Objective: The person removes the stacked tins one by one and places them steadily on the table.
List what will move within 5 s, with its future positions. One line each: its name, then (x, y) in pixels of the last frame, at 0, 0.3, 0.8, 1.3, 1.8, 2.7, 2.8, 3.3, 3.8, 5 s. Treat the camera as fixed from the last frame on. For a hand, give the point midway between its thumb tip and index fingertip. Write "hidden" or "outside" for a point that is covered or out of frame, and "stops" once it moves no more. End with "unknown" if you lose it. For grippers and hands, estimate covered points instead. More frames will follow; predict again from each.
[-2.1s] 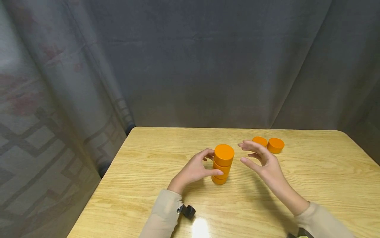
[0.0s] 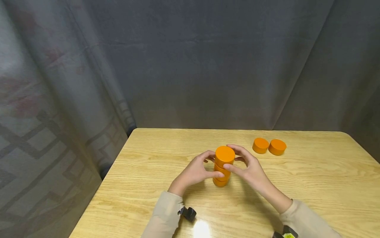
round orange tin: (225, 157) (225, 157) (228, 157) (235, 156) (244, 156) (257, 158) (259, 159) (270, 157) (277, 156) (296, 151)
right hand: (229, 156) (230, 156) (232, 156) (240, 156) (249, 156) (264, 159) (266, 160) (276, 158) (283, 156) (302, 151)

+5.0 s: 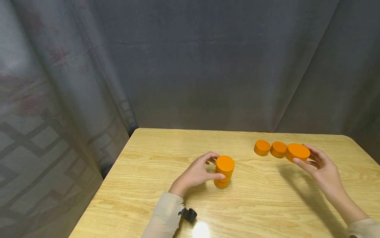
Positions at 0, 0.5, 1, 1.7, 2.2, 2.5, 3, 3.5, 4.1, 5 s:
right hand: (304, 153) (309, 152) (312, 150) (311, 150) (308, 149) (307, 149) (304, 150) (304, 151) (305, 150) (309, 148)

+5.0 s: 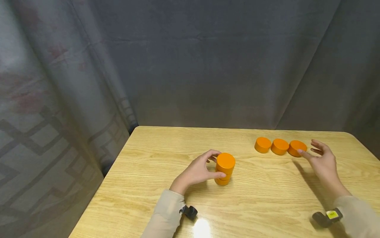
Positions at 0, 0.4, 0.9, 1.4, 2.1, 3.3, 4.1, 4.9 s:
right hand: (310, 145) (303, 146) (289, 151) (277, 155) (263, 159) (239, 161) (230, 162) (228, 163)

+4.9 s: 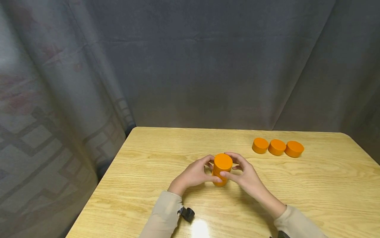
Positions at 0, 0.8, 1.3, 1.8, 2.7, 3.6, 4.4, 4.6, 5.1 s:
round orange tin: (223, 164) (224, 164) (230, 163) (237, 162) (252, 161) (267, 162) (278, 164) (281, 163) (288, 162)
right hand: (225, 164) (227, 164) (232, 163) (240, 162) (257, 162) (273, 163) (284, 164) (287, 164) (296, 164)

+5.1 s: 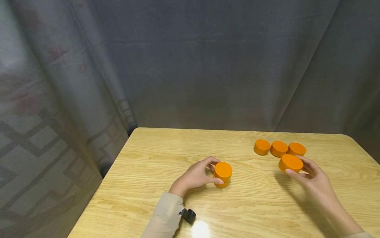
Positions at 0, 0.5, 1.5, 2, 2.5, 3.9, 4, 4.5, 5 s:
round orange tin: (290, 164) (298, 163) (312, 163) (317, 162) (319, 160) (314, 153) stops
right hand: (298, 166) (304, 164) (320, 162) (325, 160) (328, 159) (323, 151) (323, 151) (322, 152) (326, 152)

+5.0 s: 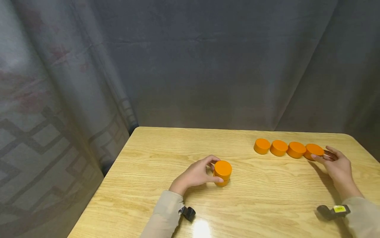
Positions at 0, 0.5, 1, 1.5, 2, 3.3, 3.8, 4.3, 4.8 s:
right hand: (326, 151) (326, 150) (330, 149) (330, 148) (323, 147) (289, 147) (271, 147) (256, 149) (240, 156)

